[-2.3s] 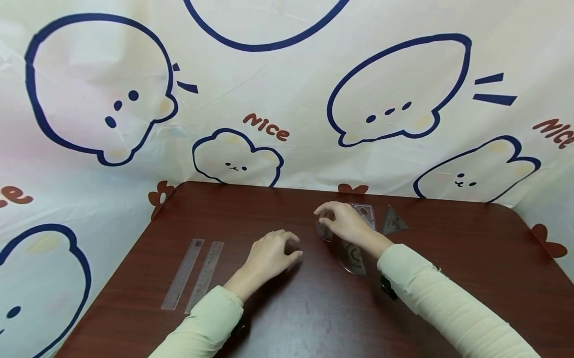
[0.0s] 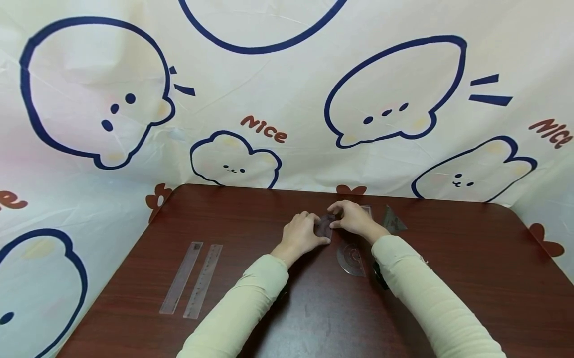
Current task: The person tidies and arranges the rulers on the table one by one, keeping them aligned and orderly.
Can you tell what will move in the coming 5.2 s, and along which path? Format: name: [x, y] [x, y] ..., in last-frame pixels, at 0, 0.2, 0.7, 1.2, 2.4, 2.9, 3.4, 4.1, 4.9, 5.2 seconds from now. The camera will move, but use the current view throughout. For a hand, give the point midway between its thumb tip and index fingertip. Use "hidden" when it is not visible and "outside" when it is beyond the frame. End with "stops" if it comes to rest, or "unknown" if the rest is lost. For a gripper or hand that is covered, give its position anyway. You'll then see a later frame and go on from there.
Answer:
clear plastic protractor: [325, 227] [324, 227] [325, 227] [325, 226] [324, 225] [325, 224] [324, 220] [318, 221] [310, 229] [308, 238]
left hand: [320, 231] [320, 231] [319, 230] [319, 229] [319, 229] [317, 230] [316, 222] [305, 226] [294, 230] [291, 237]
right hand: [323, 218] [323, 219] [323, 217] [325, 217] [323, 217] [325, 215] [327, 212] [322, 216] [316, 230] [314, 238]

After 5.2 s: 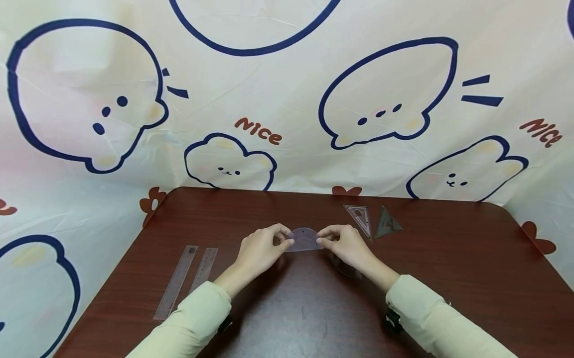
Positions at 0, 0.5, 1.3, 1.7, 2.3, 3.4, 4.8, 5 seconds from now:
clear plastic protractor: [304, 240] [298, 249] [286, 269] [281, 279] [266, 295] [242, 310] [237, 311] [237, 311]
left hand: [287, 239] [281, 248] [270, 266] [263, 274] [249, 289] [227, 304] [214, 310] [214, 310]
right hand: [310, 239] [304, 249] [293, 268] [285, 276] [272, 293] [248, 307] [237, 310] [237, 310]

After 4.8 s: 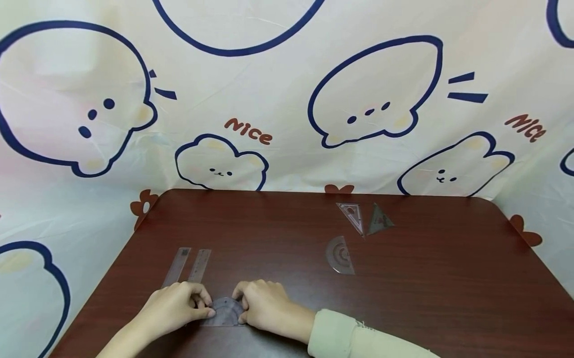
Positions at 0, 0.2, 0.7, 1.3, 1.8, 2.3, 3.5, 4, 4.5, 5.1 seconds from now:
clear plastic protractor: [225, 312] [225, 313] [227, 313] [227, 313] [230, 314] [216, 319] stops
left hand: [207, 312] [208, 312] [208, 312] [208, 311] [212, 305] [224, 298] [257, 291] [273, 293] [287, 293] [302, 285]
right hand: [231, 311] [230, 311] [231, 312] [230, 313] [232, 311] [240, 304] [278, 285] [301, 274] [320, 266] [335, 254]

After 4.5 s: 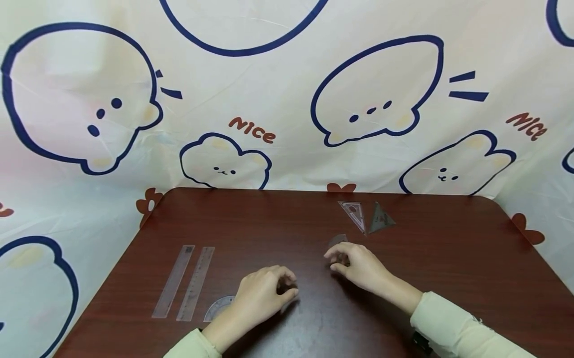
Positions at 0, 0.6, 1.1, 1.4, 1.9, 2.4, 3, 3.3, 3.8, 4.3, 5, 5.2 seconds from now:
gray metal protractor: [338, 242] [338, 242] [338, 242] [338, 242] [338, 242] [341, 253] [338, 252] [337, 251] [335, 248] stops
left hand: [290, 288] [305, 281] [314, 273] [316, 267] [324, 260] [334, 258] [331, 255] stops
right hand: [323, 262] [337, 251] [340, 242] [340, 240] [339, 236] [336, 238] [335, 240] [336, 240] [336, 245] [337, 244] stops

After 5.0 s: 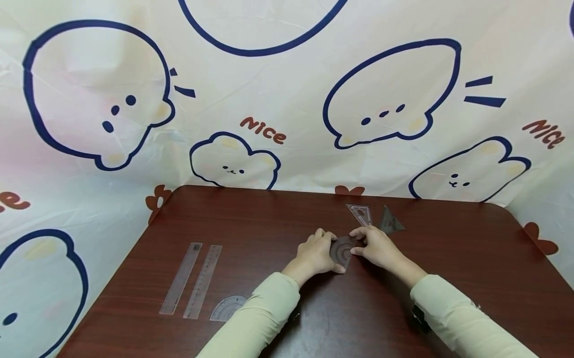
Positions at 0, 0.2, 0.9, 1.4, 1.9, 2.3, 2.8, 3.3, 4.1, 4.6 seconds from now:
gray metal protractor: [343, 251] [343, 250] [342, 249] [342, 249] [344, 249] [345, 251] [345, 248] [343, 250] [335, 257] [328, 263]
left hand: [336, 255] [336, 254] [337, 254] [336, 254] [337, 253] [338, 255] [330, 249] [331, 245] [322, 252] [315, 257]
right hand: [345, 243] [345, 242] [345, 242] [343, 241] [344, 243] [348, 245] [351, 244] [352, 246] [345, 255] [339, 261]

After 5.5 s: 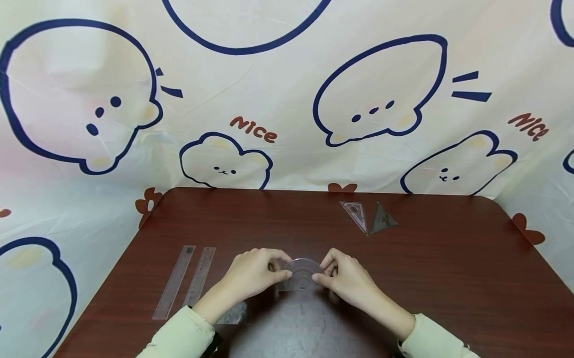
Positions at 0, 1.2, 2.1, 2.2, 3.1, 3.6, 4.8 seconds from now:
gray metal protractor: [302, 275] [287, 293] [288, 308] [287, 308] [282, 310] stops
left hand: [286, 270] [272, 288] [273, 303] [273, 303] [266, 304] [266, 305] [279, 278]
right hand: [311, 274] [294, 288] [297, 306] [297, 307] [290, 307] [290, 308] [310, 292]

